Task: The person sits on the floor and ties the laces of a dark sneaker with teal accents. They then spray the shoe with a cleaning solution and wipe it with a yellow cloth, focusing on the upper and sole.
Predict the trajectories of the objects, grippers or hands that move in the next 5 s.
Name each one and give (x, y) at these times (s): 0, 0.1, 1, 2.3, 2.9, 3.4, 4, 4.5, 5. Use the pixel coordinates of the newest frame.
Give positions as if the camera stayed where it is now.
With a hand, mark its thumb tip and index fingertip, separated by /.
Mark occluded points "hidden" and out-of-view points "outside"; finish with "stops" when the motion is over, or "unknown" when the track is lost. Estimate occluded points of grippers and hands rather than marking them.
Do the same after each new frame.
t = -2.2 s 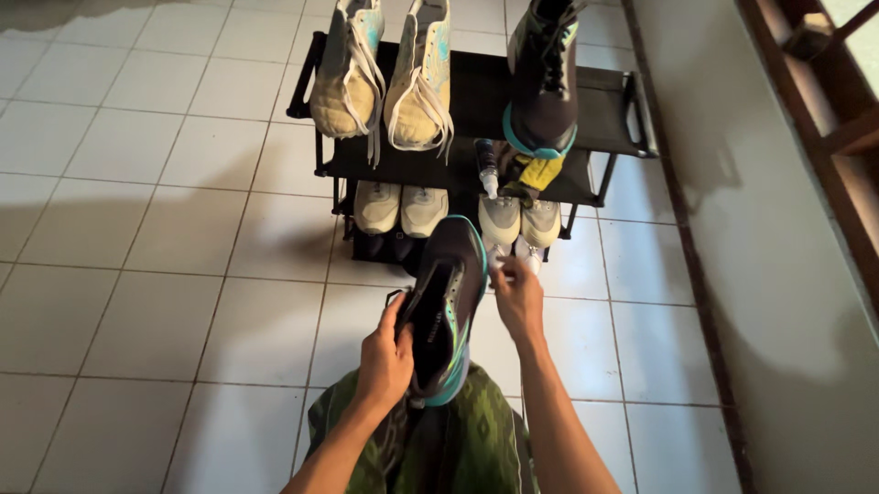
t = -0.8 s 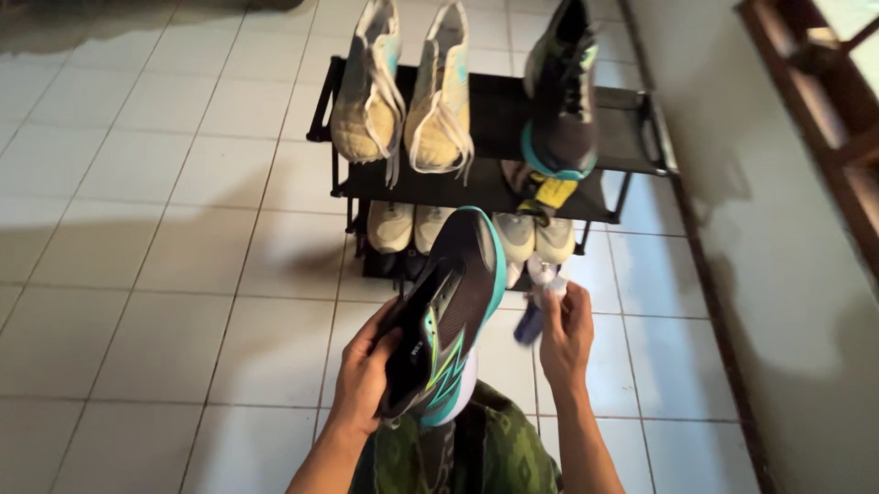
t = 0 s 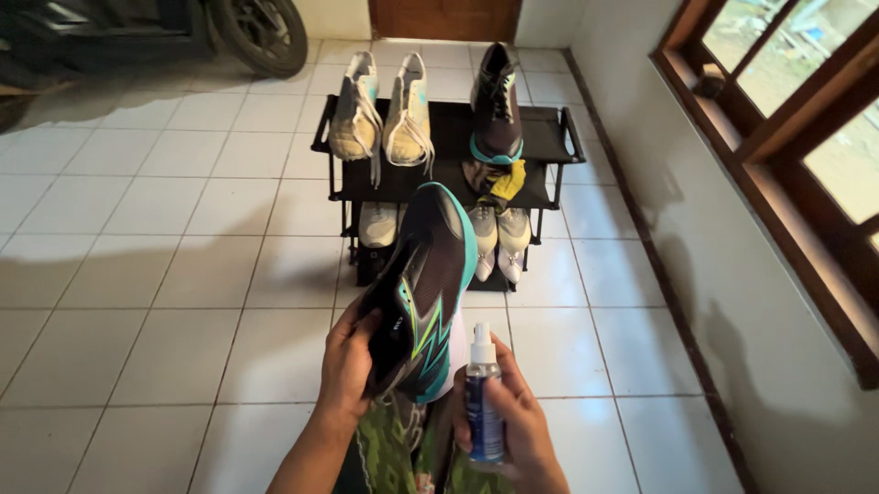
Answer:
dark unlaced sneaker with teal accents: (422, 295) (423, 294) (407, 291) (389, 267) (394, 286) (403, 311) (410, 324) (418, 311) (430, 326)
small blue spray bottle: (483, 398) (479, 403) (475, 415) (474, 387) (500, 363) (540, 339) (548, 348) (509, 401) (529, 387)
left hand: (374, 314)/(385, 291) (376, 317)/(383, 292) (356, 311)/(363, 283) (341, 286)/(351, 264) (341, 306)/(351, 277) (345, 326)/(357, 300) (353, 340)/(367, 315) (363, 325)/(373, 302) (376, 335)/(390, 316)
right hand: (492, 383)/(480, 332) (479, 385)/(481, 337) (453, 401)/(490, 338) (461, 384)/(466, 328) (483, 352)/(496, 306) (521, 329)/(554, 281) (532, 341)/(559, 291) (492, 391)/(505, 348) (527, 347)/(531, 335)

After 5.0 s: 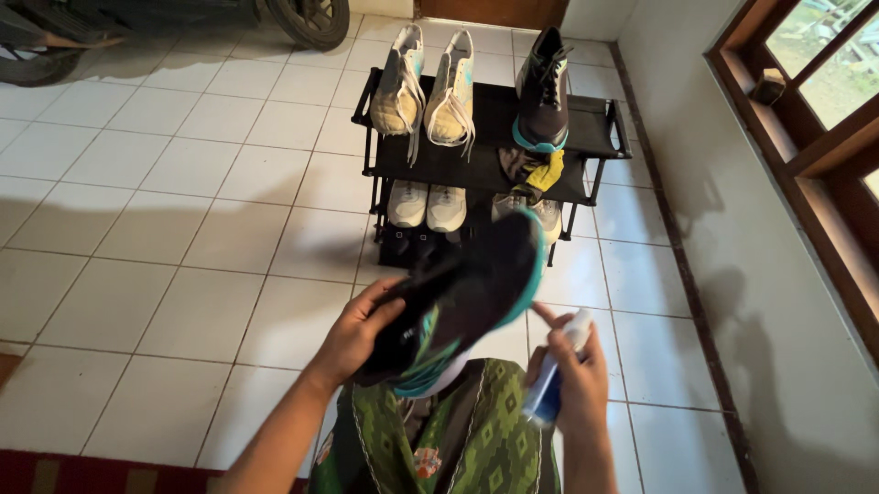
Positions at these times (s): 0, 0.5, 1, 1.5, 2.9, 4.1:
dark unlaced sneaker with teal accents: (456, 302) (448, 339) (461, 310) (449, 294) (423, 285) (449, 270)
small blue spray bottle: (555, 370) (554, 366) (546, 375) (485, 393) (492, 394) (527, 370)
black shoelace: hidden (414, 307) (331, 271) (384, 287) (353, 258) (404, 265)
left hand: (401, 305)/(416, 287) (408, 329)/(405, 313) (344, 280)/(338, 279) (421, 285)/(411, 278) (419, 254)/(402, 272) (438, 261)/(434, 249)
right hand: (556, 331)/(558, 320) (533, 327)/(542, 322) (544, 333)/(552, 339) (492, 350)/(510, 350) (476, 386)/(489, 343) (508, 362)/(523, 312)

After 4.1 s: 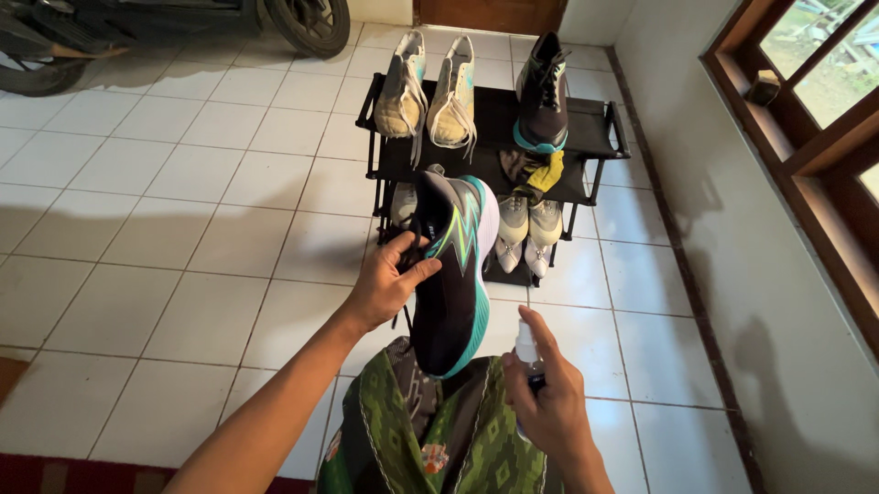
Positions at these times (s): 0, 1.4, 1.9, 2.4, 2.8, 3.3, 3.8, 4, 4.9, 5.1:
dark unlaced sneaker with teal accents: (450, 272) (438, 284) (455, 298) (445, 293) (430, 289) (428, 313) (428, 310) (429, 309) (447, 246) (448, 238)
small blue spray bottle: (529, 368) (535, 364) (586, 332) (597, 348) (567, 372) (530, 372) (529, 386) (514, 363) (475, 193) (475, 180)
black shoelace: (407, 268) (399, 266) (407, 292) (403, 274) (380, 281) (405, 338) (410, 338) (400, 282) (443, 230) (443, 224)
left hand: (440, 263)/(435, 252) (420, 283)/(423, 272) (418, 304)/(424, 293) (397, 293)/(406, 287) (399, 287)/(401, 279) (414, 281)/(407, 272) (417, 283)/(411, 272) (425, 283)/(424, 268) (450, 228)/(453, 221) (450, 221)/(453, 214)
right hand: (511, 360)/(524, 311) (513, 349)/(536, 307) (556, 313)/(582, 269) (570, 325)/(594, 287) (542, 349)/(566, 308) (507, 361)/(528, 306) (512, 368)/(539, 317) (515, 343)/(508, 316) (473, 214)/(482, 203) (473, 195)/(487, 192)

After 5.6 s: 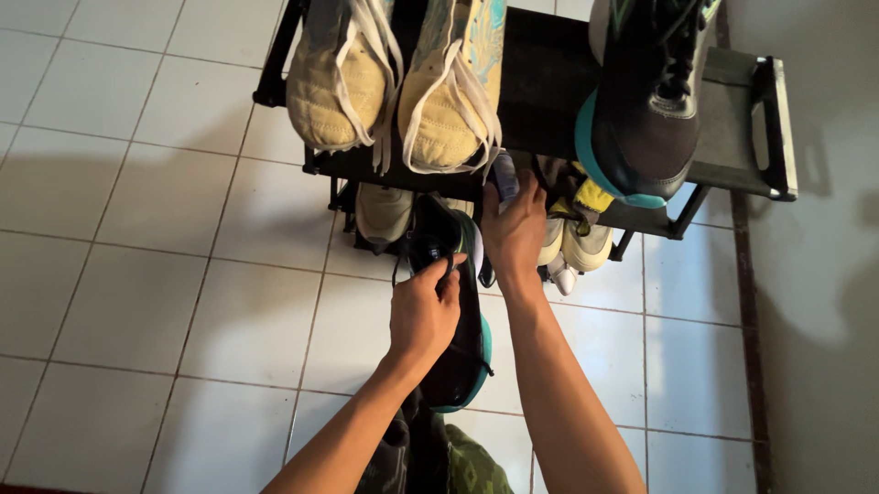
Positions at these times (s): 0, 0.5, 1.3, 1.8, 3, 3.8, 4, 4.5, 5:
dark unlaced sneaker with teal accents: (450, 302) (460, 307) (448, 450) outside outside outside outside outside outside
small blue spray bottle: (504, 180) (615, 292) stops
yellow and grey cloth: (582, 193) (576, 193) outside outside outside outside outside outside outside
black shoelace: (445, 272) (456, 277) (436, 404) outside outside outside outside outside (458, 490)
left hand: (456, 273)/(462, 258) (465, 280)/(470, 263) (457, 410)/(466, 387) outside outside outside outside outside (396, 489)/(395, 486)
right hand: (491, 190)/(524, 172) (573, 199)/(596, 199) (714, 449)/(697, 407) outside outside outside outside outside outside

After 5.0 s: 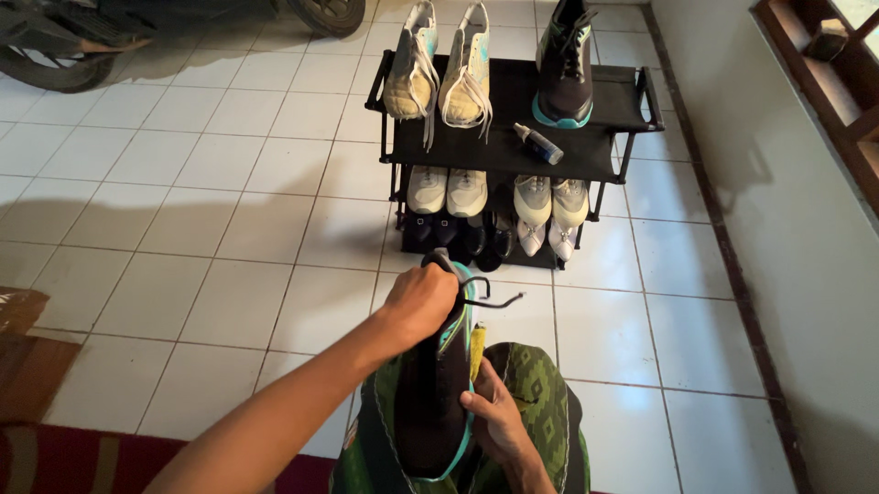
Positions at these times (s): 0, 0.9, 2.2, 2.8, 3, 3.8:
dark unlaced sneaker with teal accents: (437, 366) (431, 383) (430, 377) (462, 366) (454, 359) (432, 384)
yellow and grey cloth: (477, 351) (473, 359) (469, 359) (488, 347) (495, 343) (504, 391)
black shoelace: (478, 294) (477, 301) (425, 205) (374, 261) (411, 291) hidden
left hand: (441, 292)/(440, 296) (473, 344)/(476, 280) (408, 150)/(410, 138) (380, 264)/(384, 256) (421, 293)/(427, 292) (428, 335)/(439, 311)
right hand: (460, 394)/(456, 350) (456, 399)/(456, 351) (459, 413)/(454, 357) (492, 392)/(476, 348) (480, 391)/(473, 344) (521, 339)/(514, 312)

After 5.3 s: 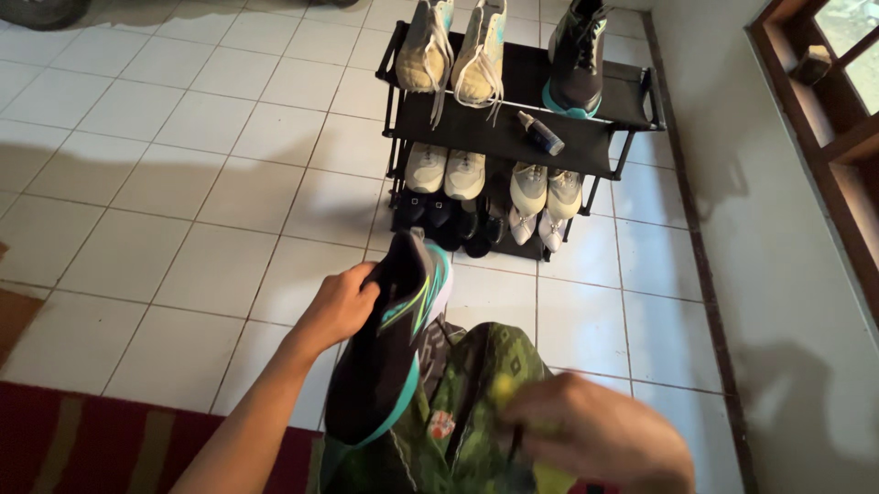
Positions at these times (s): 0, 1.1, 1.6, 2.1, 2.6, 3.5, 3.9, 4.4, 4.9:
dark unlaced sneaker with teal accents: (389, 336) (445, 354) (411, 329) (443, 341) (446, 354) (433, 319) (443, 329) (429, 314) (458, 335)
yellow and grey cloth: (515, 405) (534, 317) (564, 357) (490, 311) (488, 318) (447, 355) (471, 275) (447, 305) (503, 279)
left hand: (373, 283)/(382, 270) (407, 288)/(428, 291) (369, 274)/(390, 279) (405, 273)/(433, 282) (454, 326)/(435, 279) (444, 297)/(415, 249) (446, 306)/(418, 256) (434, 279)/(406, 238) (469, 320)/(438, 254)
right hand: (528, 443)/(509, 433) (578, 306)/(568, 276) (620, 326)/(614, 298) (493, 333)/(511, 289) (493, 328)/(495, 305) (450, 389)/(453, 346) (480, 288)/(491, 257) (462, 336)/(452, 302) (500, 296)/(510, 272)

